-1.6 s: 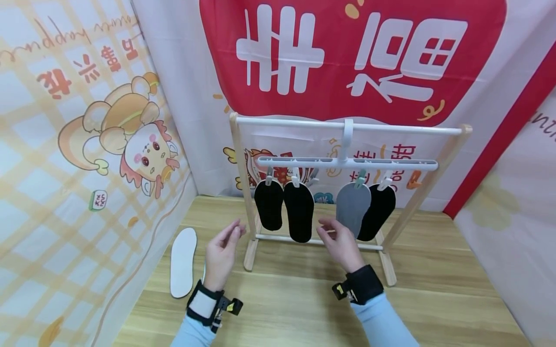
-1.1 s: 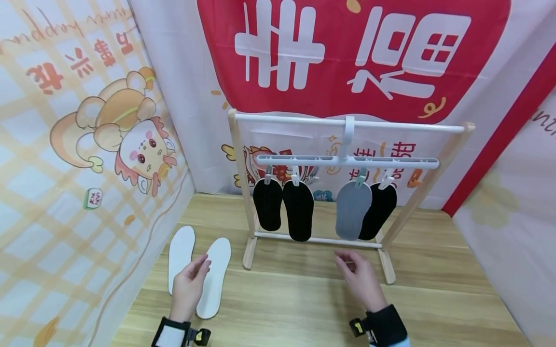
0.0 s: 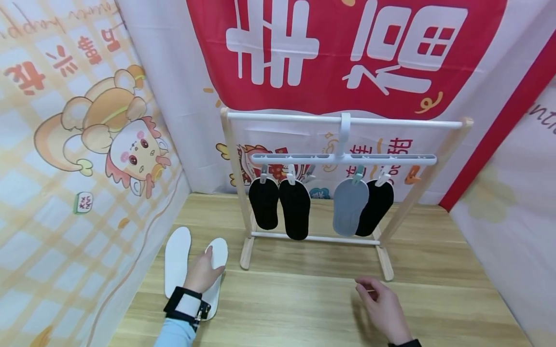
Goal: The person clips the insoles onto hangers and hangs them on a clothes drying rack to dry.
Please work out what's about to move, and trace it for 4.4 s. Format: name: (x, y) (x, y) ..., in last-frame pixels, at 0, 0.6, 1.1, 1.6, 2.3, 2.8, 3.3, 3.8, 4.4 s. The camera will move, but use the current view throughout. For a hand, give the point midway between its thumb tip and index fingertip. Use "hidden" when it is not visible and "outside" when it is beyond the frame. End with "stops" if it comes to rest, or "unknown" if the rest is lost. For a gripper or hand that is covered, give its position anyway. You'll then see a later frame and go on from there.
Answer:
green and white insole: (212, 276) (211, 267) (202, 259) (211, 259) (255, 255) (283, 252) (302, 244) (310, 235) (308, 230)
left hand: (212, 256) (214, 258) (198, 252) (208, 249) (250, 254) (274, 249) (294, 239) (302, 231) (299, 226)
right hand: (351, 282) (349, 282) (350, 277) (349, 270) (343, 236) (323, 191) (306, 171) stops

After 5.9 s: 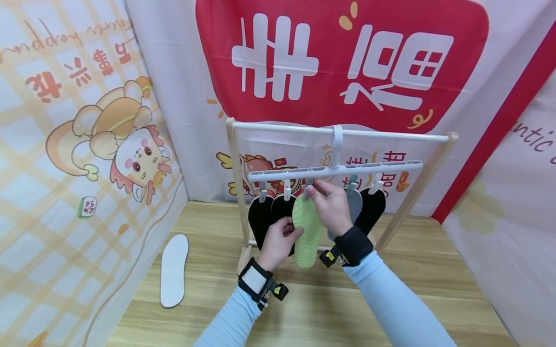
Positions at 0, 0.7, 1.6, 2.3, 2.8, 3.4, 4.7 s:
green and white insole: (307, 229) (304, 220) (305, 219) (310, 216) stops
white insole with blue edge: (173, 270) (173, 270) (173, 270) (173, 270) (173, 270) (173, 270) (193, 268)
left hand: (297, 225) (291, 221) (287, 238) (225, 275) (188, 271) (169, 250) (179, 241)
right hand: (303, 183) (300, 185) (319, 193) (352, 246) (361, 275) (370, 281) (391, 223)

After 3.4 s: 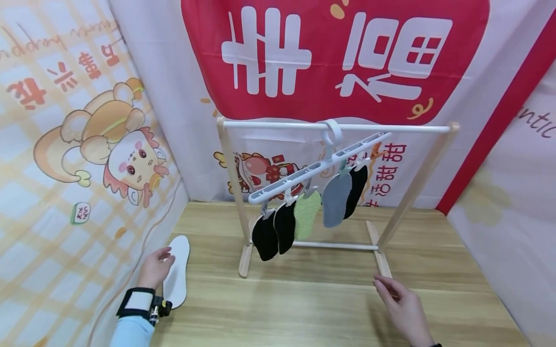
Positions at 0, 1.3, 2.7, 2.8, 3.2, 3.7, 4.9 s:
white insole with blue edge: (176, 271) (190, 270) (250, 280) (261, 284) (289, 283) (300, 276) (324, 259)
left hand: (168, 251) (178, 242) (242, 255) (253, 257) (282, 254) (294, 247) (322, 232)
right hand: (371, 279) (391, 219) (379, 149) (377, 148) (374, 147) (374, 147) (380, 155)

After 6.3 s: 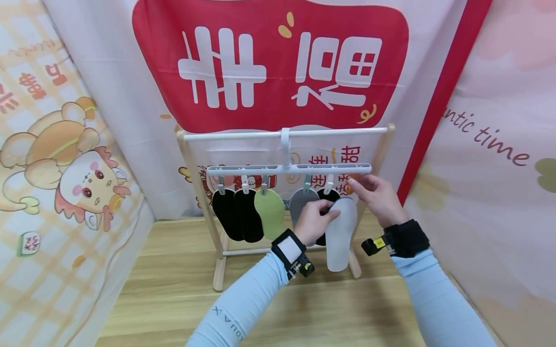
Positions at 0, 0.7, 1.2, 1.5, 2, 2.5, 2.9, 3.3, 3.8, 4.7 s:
white insole with blue edge: (340, 234) (347, 234) (349, 233) (349, 233) (351, 230) (350, 229) (351, 226) (351, 224) (349, 221) (344, 216)
left hand: (335, 209) (341, 207) (342, 207) (341, 205) (342, 201) (342, 202) (341, 206) (339, 213) (336, 216) (324, 218)
right hand: (346, 176) (348, 178) (350, 176) (350, 175) (349, 177) (348, 178) (344, 180) (343, 184) (346, 184) (353, 187)

